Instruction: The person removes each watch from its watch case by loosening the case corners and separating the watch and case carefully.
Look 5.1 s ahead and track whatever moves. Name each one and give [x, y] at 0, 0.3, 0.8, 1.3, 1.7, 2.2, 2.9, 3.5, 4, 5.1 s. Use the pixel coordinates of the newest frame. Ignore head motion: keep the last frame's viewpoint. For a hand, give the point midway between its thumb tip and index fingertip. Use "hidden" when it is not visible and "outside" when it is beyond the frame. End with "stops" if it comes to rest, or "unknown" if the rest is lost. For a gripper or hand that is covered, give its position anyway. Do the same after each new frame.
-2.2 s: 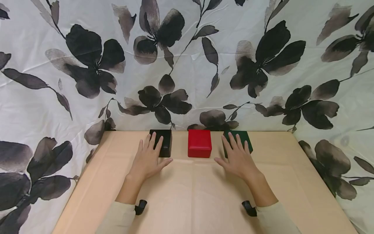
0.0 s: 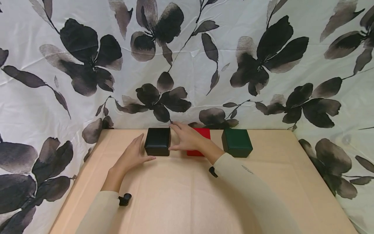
right hand: [173, 137] [170, 139] [167, 142] [167, 142] [167, 142] [166, 141] [166, 139] [166, 137] [166, 135] [167, 128]

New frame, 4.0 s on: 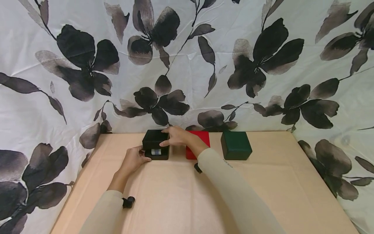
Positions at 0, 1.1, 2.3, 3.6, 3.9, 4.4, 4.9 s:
right hand: [165, 138] [166, 130] [166, 127] [169, 121] [169, 121] [169, 122] [170, 128]

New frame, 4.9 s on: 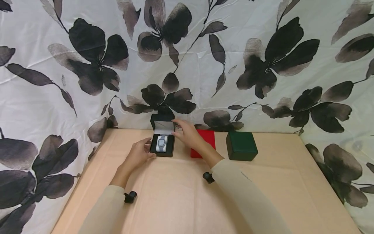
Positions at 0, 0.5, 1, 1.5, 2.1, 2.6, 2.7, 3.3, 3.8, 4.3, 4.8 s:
left hand: [157, 146] [160, 141] [163, 140] [164, 141] [165, 143] [165, 144] [165, 144] [164, 144] [164, 144] [163, 143] [164, 140]
right hand: [176, 126] [175, 132] [174, 139] [175, 142] stops

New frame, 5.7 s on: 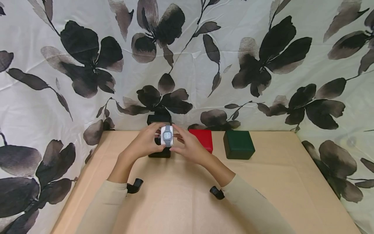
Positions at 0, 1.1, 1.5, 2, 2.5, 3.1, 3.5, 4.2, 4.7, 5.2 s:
blue-gray wristwatch: [167, 136] [189, 140] [196, 143] [199, 146] stops
white watch cushion: [167, 136] [187, 139] [194, 141] [197, 144] [197, 144] [197, 145] [196, 145] stops
left hand: [170, 135] [189, 139] [196, 141] [198, 144] [199, 145] [199, 145] [199, 145] stops
right hand: [175, 138] [197, 140] [205, 143] [207, 146] [203, 146] [202, 146] stops

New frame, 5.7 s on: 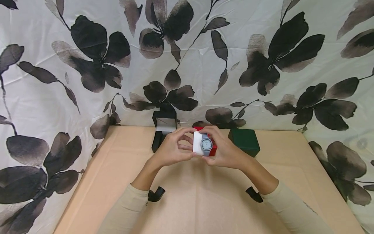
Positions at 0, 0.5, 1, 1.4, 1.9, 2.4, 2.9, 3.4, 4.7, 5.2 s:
blue-gray wristwatch: [206, 145] [206, 145] [208, 145] [208, 145] [205, 146] [206, 148] [207, 145] [210, 141] [217, 137] [217, 139]
white watch cushion: [199, 144] [199, 144] [199, 144] [198, 145] [196, 145] [196, 146] [196, 145] [197, 145] [185, 149] [180, 151]
left hand: [201, 143] [200, 143] [201, 144] [200, 144] [197, 145] [197, 145] [196, 145] [197, 144] [186, 149] [181, 151]
right hand: [206, 146] [206, 146] [208, 146] [207, 147] [206, 148] [206, 148] [208, 143] [211, 139] [220, 137] [220, 138]

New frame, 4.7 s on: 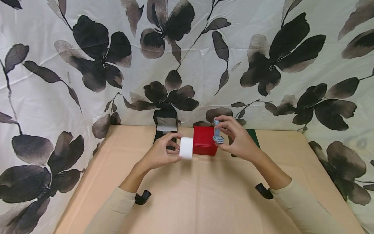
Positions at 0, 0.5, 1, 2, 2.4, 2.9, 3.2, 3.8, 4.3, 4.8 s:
blue-gray wristwatch: [218, 137] [218, 139] [218, 143] [194, 162] [188, 163] [186, 165] [186, 167] [185, 171] stops
white watch cushion: [186, 148] [181, 150] [179, 149] [174, 150] [174, 150] [173, 149] [172, 148] [169, 146] [167, 145] [164, 142]
left hand: [187, 148] [182, 150] [180, 150] [175, 150] [174, 151] [174, 150] [173, 149] [170, 147] [167, 146] [164, 143]
right hand: [220, 137] [221, 138] [220, 143] [196, 162] [190, 162] [187, 165] [187, 166] [188, 167] [189, 167] [190, 156]

